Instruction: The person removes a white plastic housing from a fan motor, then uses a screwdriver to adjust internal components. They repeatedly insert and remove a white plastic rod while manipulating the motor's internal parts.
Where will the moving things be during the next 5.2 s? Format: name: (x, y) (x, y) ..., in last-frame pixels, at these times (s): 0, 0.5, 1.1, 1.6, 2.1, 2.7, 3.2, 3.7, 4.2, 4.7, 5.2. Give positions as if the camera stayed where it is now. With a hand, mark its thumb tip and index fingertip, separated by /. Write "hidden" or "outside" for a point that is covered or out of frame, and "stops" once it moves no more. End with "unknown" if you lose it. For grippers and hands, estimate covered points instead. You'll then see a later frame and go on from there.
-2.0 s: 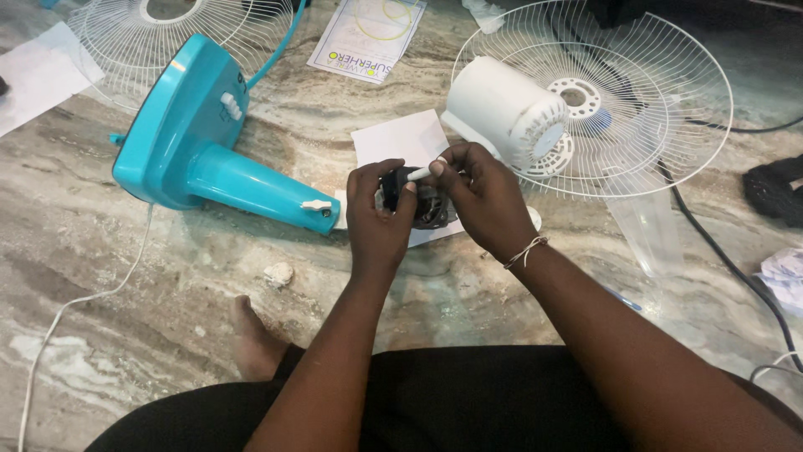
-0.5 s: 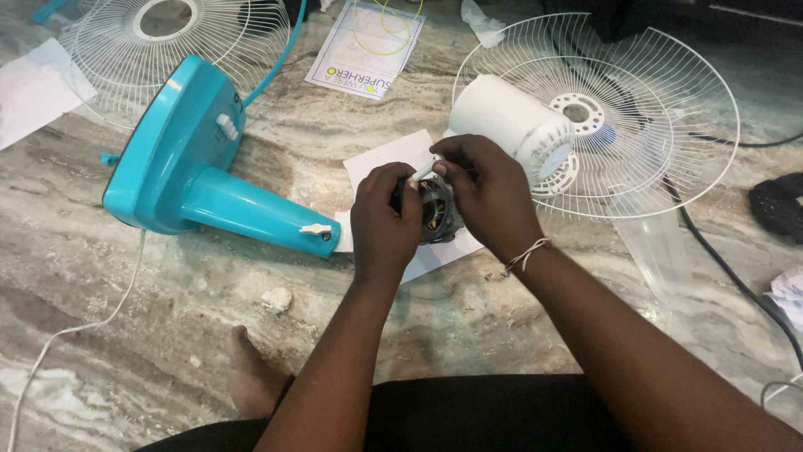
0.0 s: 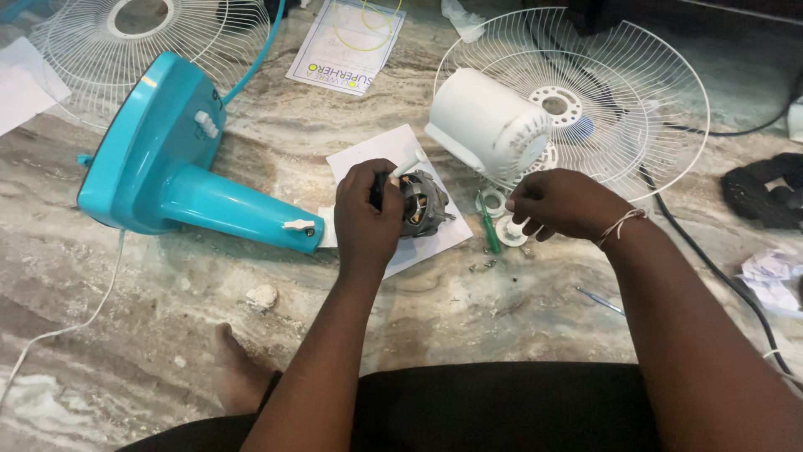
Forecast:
grey metal fan motor: (415, 203) (417, 206) (421, 205) (422, 208) (412, 209) (410, 211) (405, 213) (403, 225) (403, 225) (400, 218) (408, 212)
white plastic rod: (408, 164) (408, 170) (414, 171) (417, 179) (417, 219) (410, 215) (402, 215) (394, 228) (392, 225) (394, 220) (395, 215)
left hand: (392, 182)/(391, 170) (394, 188)/(392, 175) (404, 190)/(379, 175) (406, 184)/(388, 170) (403, 211)/(400, 170) (394, 205)/(393, 172) (387, 203)/(393, 179) (390, 205)/(389, 190) (389, 204)/(387, 189) (390, 199)/(389, 186) (389, 196)/(388, 185)
right hand: (512, 203)/(514, 209) (519, 257)/(518, 257) (508, 274)/(516, 273) (504, 215)/(505, 216) (453, 204)/(449, 196) (421, 201)/(416, 190) (411, 202)/(409, 191) (400, 207)/(406, 193) (401, 211)/(402, 194) (415, 202)/(417, 193) (379, 335)/(364, 326)

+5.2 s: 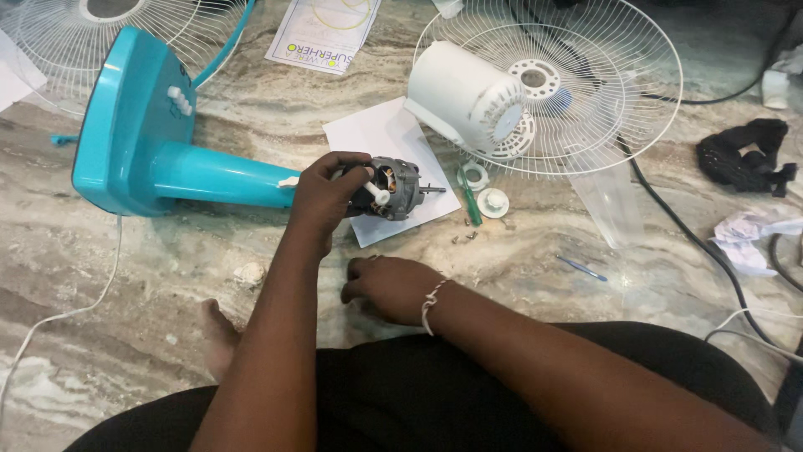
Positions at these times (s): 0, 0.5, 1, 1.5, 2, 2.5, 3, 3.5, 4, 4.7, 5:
left hand: (369, 173)/(368, 163) (368, 174)/(367, 164) (363, 173)/(364, 163) (363, 175)/(363, 164) (360, 170)/(350, 165) (364, 163)/(351, 161) stops
right hand: (365, 309)/(350, 301) (353, 308)/(360, 304) (461, 225)/(461, 224) (465, 235)/(464, 234) (471, 224)/(469, 219) (459, 221)/(464, 215) (388, 175)/(386, 159) (386, 171)/(385, 166) (379, 173)/(382, 163) (377, 170)/(380, 163) (409, 169)/(402, 162)

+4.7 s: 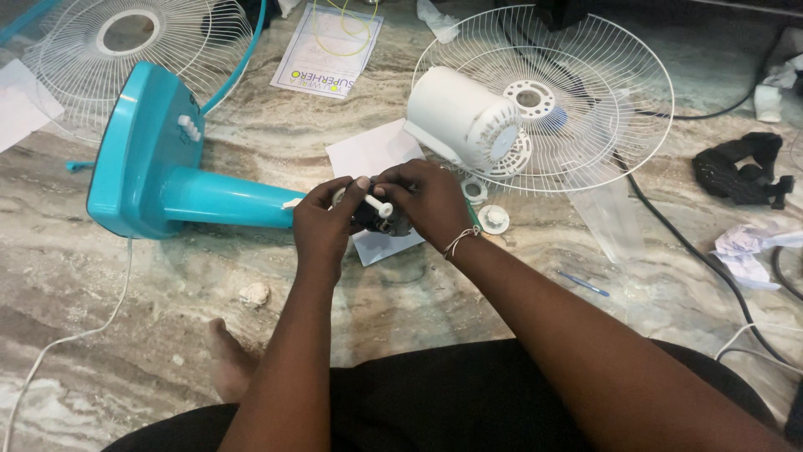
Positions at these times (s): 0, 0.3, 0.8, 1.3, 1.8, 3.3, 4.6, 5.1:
green screwdriver: (473, 216) (468, 210) (463, 204) (455, 174) (424, 197) (407, 190) (404, 195) (477, 188)
right hand: (379, 190)/(382, 182) (411, 188)/(403, 181) (463, 221)/(479, 217) (459, 186)/(468, 181) (425, 205)/(425, 191) (408, 187)/(419, 189) (411, 187)/(409, 218) (477, 198)/(482, 193)

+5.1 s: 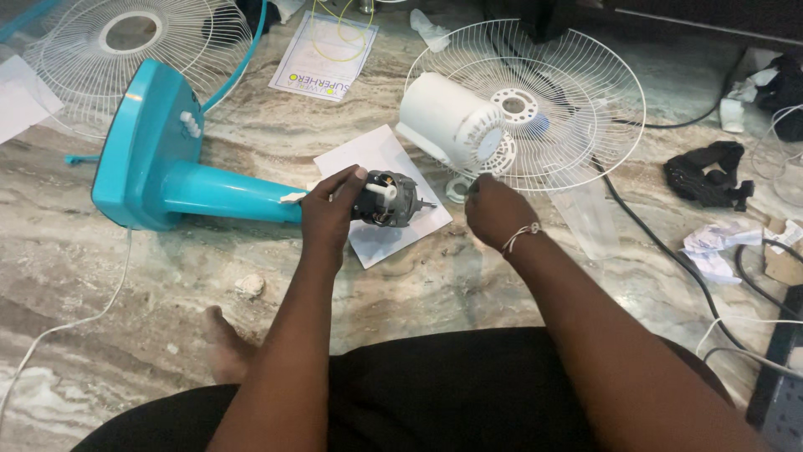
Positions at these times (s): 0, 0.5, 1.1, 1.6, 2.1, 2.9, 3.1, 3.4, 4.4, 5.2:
grey metal fan motor: (388, 198) (387, 195) (390, 193) (386, 195) (387, 192) (387, 186) (390, 186) (423, 171) (422, 175) (412, 173)
white plastic rod: (380, 190) (385, 181) (390, 169) (384, 171) (385, 169) (392, 164) (399, 159) (457, 144) (458, 152) (448, 149)
green screwdriver: (470, 186) hidden hidden hidden hidden hidden hidden (444, 214) stops
left hand: (361, 173)/(359, 169) (370, 183)/(363, 154) (376, 172)/(373, 156) (374, 174)/(371, 158) (375, 174)/(368, 157) (354, 195)/(356, 181) (355, 189)/(357, 177) (399, 188)/(390, 164) (421, 189)/(399, 152) (416, 199)/(389, 155)
right hand: (470, 196)/(475, 191) (424, 177)/(435, 201) (400, 179)/(404, 163) (396, 168)/(409, 168) (395, 160)/(413, 180) (399, 147)/(411, 174) (415, 141)/(419, 172) (475, 130)/(469, 152) (472, 142)/(467, 157) (460, 152)/(452, 142)

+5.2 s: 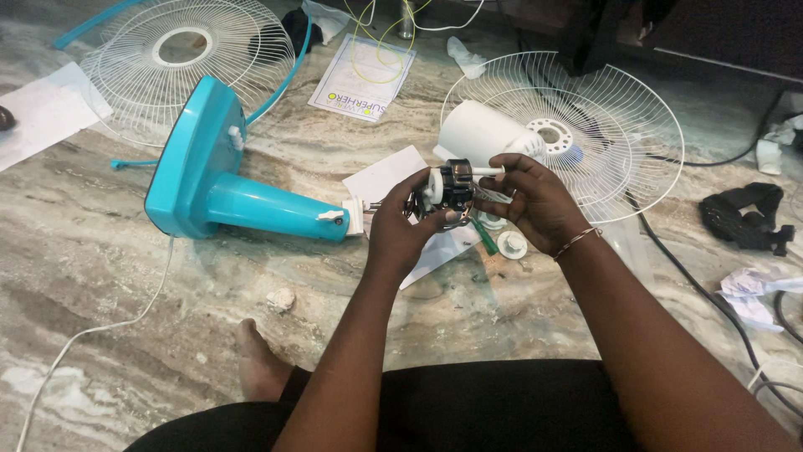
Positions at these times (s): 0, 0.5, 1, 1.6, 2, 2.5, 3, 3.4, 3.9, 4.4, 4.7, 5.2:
grey metal fan motor: (450, 192) (444, 190) (433, 192) (420, 200) (421, 195) (418, 195) (408, 197) (408, 196) (412, 197) (410, 201) (410, 202) (423, 209)
white plastic rod: (488, 171) (479, 165) (464, 173) (449, 175) (453, 173) (452, 175) (431, 175) (427, 173) (432, 176) (423, 178) (421, 178) (427, 184)
left hand: (454, 218)/(428, 173) (448, 213)/(423, 170) (457, 212)/(419, 161) (438, 211)/(410, 166) (438, 200)/(391, 180) (432, 200)/(395, 172) (412, 193)/(376, 174) (413, 191)/(372, 179) (420, 184)/(377, 178) (409, 183)/(374, 179) (405, 182)/(384, 167) (416, 196)/(413, 177)
right hand: (501, 174)/(492, 164) (490, 172)/(488, 160) (480, 164)/(479, 180) (464, 184)/(464, 167) (465, 184)/(466, 167) (462, 186)/(464, 172) (448, 183)/(451, 183) (446, 170)/(445, 188) (444, 165)/(448, 190) (433, 176)/(439, 178) (434, 182)/(439, 177) (441, 184)/(444, 182)

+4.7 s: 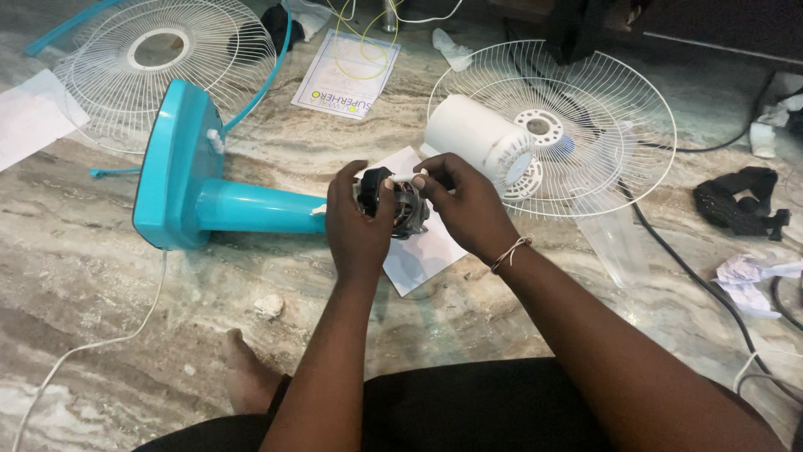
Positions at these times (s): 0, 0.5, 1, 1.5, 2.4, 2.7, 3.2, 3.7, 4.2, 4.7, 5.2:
grey metal fan motor: (395, 203) (409, 211) (417, 218) (421, 220) (432, 218) (432, 220) (416, 224) (418, 240) (429, 237) stops
white plastic rod: (405, 178) (411, 184) (414, 185) (419, 189) (431, 188) (431, 188) (416, 185) (417, 196) (438, 191) (444, 203) (443, 199)
left hand: (389, 183)/(366, 168) (401, 197)/(397, 178) (403, 198)/(403, 179) (410, 198)/(410, 178) (420, 197)/(426, 177) (419, 198)/(424, 178) (408, 195)/(411, 174) (413, 204)/(418, 190) (426, 195)/(421, 175) (426, 201)/(415, 196) (427, 199)/(418, 194)
right hand: (418, 183)/(424, 176) (425, 184)/(429, 182) (413, 178)/(429, 179) (430, 175)/(445, 193) (443, 180)/(453, 195) (443, 186)/(450, 181) (431, 178)/(445, 199) (428, 185)/(444, 206) (450, 179)/(458, 196) (454, 205)/(455, 201) (452, 184)/(448, 205)

